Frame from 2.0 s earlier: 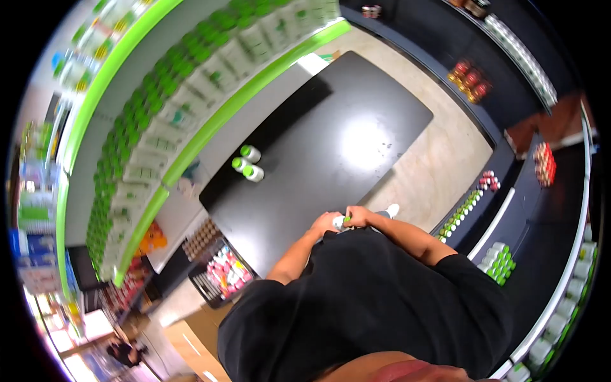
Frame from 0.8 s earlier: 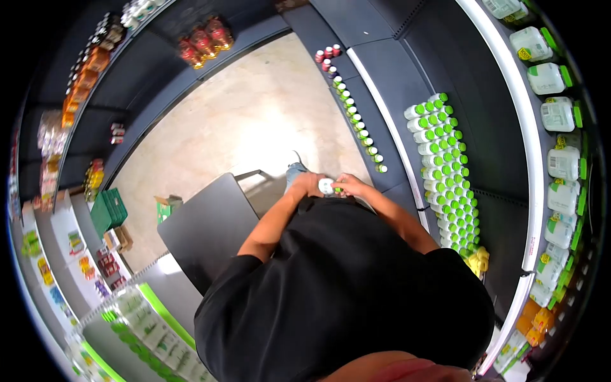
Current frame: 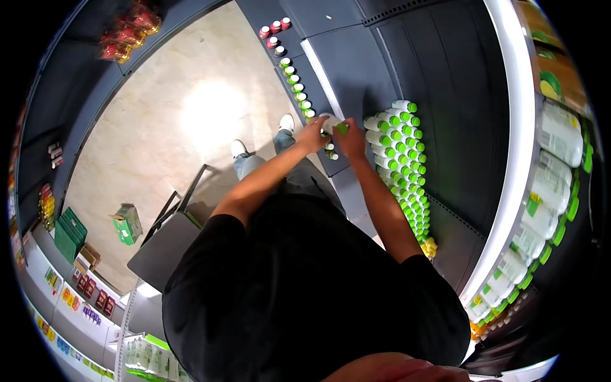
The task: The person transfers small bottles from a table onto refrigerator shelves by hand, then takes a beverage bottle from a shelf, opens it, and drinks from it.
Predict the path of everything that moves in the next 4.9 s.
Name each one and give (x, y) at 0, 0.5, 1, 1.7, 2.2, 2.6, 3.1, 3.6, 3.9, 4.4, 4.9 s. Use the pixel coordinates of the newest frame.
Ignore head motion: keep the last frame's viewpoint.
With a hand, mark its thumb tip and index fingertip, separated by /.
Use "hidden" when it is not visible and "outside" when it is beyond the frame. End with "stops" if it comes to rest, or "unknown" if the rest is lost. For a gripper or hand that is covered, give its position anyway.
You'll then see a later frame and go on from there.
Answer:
small white bottle with green cap: (335, 126) (394, 102) (403, 98) hidden hidden hidden hidden hidden hidden hidden hidden
left hand: (331, 139)/(327, 117) (389, 109)/(389, 94) (400, 111)/(402, 99) (295, 111)/(297, 106) (208, 179)/(209, 180) (210, 200)/(210, 197) (228, 215)/(229, 211) (264, 218)/(263, 213) (290, 228)/(290, 223) (326, 230)/(325, 224) (309, 272)/(306, 270)
right hand: (334, 129)/(345, 124) (391, 98)/(400, 99) (402, 94)/(410, 94) (387, 93)/(393, 90) (305, 114)/(305, 112) (233, 132)/(232, 131) (228, 106)/(234, 103) (164, 155)/(165, 152) (236, 208)/(236, 203) (245, 255)/(243, 249) (259, 295)/(259, 292)

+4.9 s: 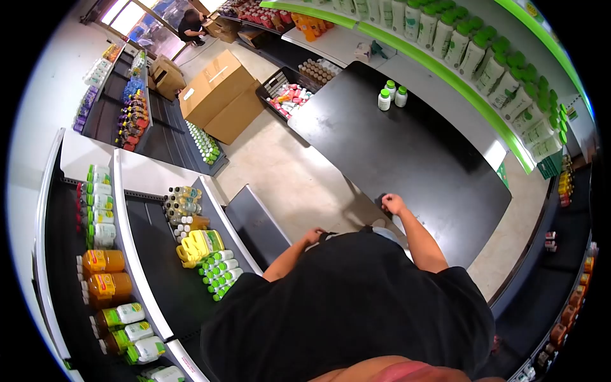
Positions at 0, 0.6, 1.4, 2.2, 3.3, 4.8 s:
small white bottle with green cap: (384, 99) (384, 99) (387, 100) (379, 188) (365, 320) (294, 372)
left hand: (324, 234)/(326, 230) (334, 168)/(335, 168) (394, 100)/(389, 95) (379, 192)/(386, 188) (368, 320)/(368, 325) (320, 379)/(318, 380)
right hand: (382, 199)/(381, 201) (415, 214)/(412, 215) (336, 245)/(336, 244) (375, 184)/(387, 188) (362, 333)/(361, 327) (297, 380)/(288, 380)

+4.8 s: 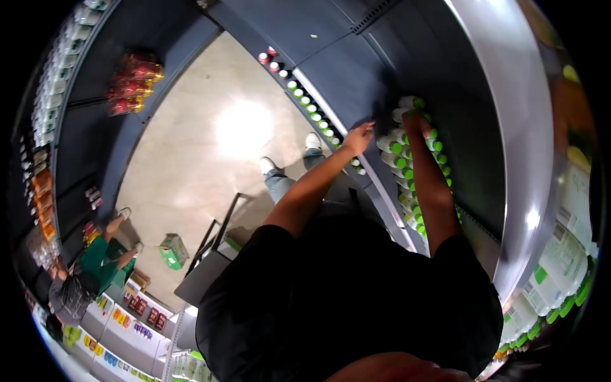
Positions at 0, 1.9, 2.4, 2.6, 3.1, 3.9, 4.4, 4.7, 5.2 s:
left hand: (371, 132)/(373, 122) (354, 247)/(352, 246) (374, 283)/(372, 281) (378, 284)/(376, 281) (375, 296)/(373, 292) (312, 345)/(309, 345) (287, 353)/(280, 359) stops
right hand: (405, 114)/(417, 110) (324, 316)/(323, 313) (328, 307)/(327, 306) (328, 307)/(326, 304) (319, 304)/(318, 301) (316, 274)/(318, 271) (344, 290)/(345, 287) (354, 293)/(356, 290) (357, 295)/(357, 293)

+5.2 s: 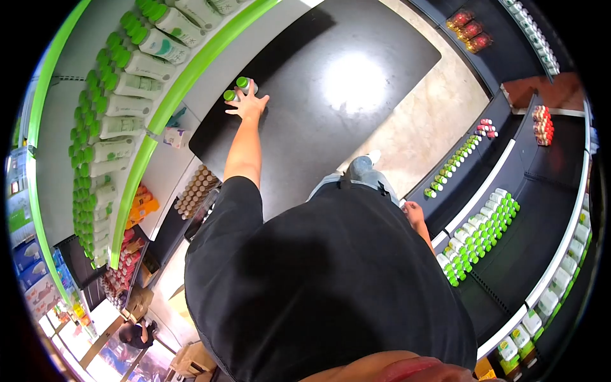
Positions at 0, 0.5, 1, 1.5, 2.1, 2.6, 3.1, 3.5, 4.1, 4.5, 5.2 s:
small white bottle with green cap: (232, 96) (232, 96) (232, 96) (232, 96) (232, 96) (229, 93) (276, 129) (309, 158) (328, 163) (358, 168) (436, 153)
small white bottle with green cap: (246, 85) (246, 85) (245, 84) (246, 85) (305, 105) stops
right hand: (405, 203)/(404, 204) (405, 217)/(405, 212) (408, 212)/(406, 207) (404, 212)/(404, 209) (404, 202)/(402, 199) (404, 199)/(403, 197) (396, 181)/(395, 179) (336, 157)/(332, 150) (333, 169)/(334, 155) (370, 173)/(375, 164) (456, 160)/(455, 158)

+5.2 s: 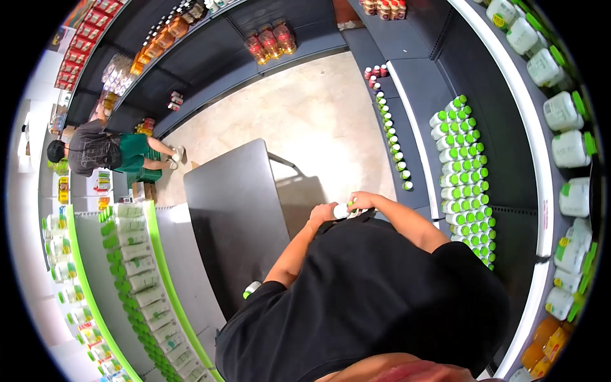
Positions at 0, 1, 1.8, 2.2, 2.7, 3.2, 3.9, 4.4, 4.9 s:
small white bottle with green cap: (344, 209) (373, 99) (437, 86) (436, 87) hidden hidden hidden hidden hidden
left hand: (338, 217)/(336, 208) (369, 113)/(370, 110) (439, 102)/(440, 97) (371, 94)/(371, 95) (279, 111)/(280, 113) (292, 135)/(295, 139) (358, 143)/(358, 145) (361, 175)/(364, 172) (364, 200)/(364, 201)
right hand: (348, 212)/(351, 205) (376, 109)/(385, 109) (439, 95)/(449, 96) (440, 96)/(451, 96) (378, 86)/(380, 87) (307, 68)/(309, 69) (282, 87)/(284, 87) (299, 129)/(300, 129) (298, 167)/(297, 167)

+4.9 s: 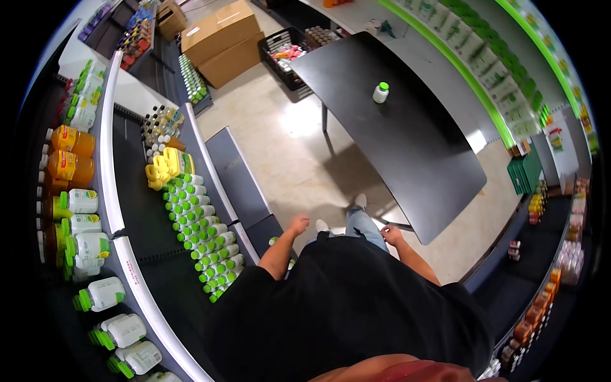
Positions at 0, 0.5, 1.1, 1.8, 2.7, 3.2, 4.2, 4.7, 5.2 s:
small white bottle with green cap: (381, 93) (381, 93) (365, 111) (358, 144) (318, 255) (310, 299) (264, 323) (264, 323) hidden
left hand: (309, 221)/(310, 220) (293, 223)/(293, 223) (330, 154)/(327, 150) (363, 139)/(360, 129) (320, 263)/(311, 266) (311, 308)/(311, 315) (260, 323)/(263, 330) (273, 314)/(276, 326) (266, 225)/(266, 224)
right hand: (382, 232)/(383, 231) (385, 105)/(393, 96) (359, 99)/(365, 95) (357, 141)/(356, 131) (330, 256)/(314, 256) (318, 301)/(303, 305) (298, 237)/(297, 234) (351, 180)/(352, 181) (322, 149)/(323, 150)

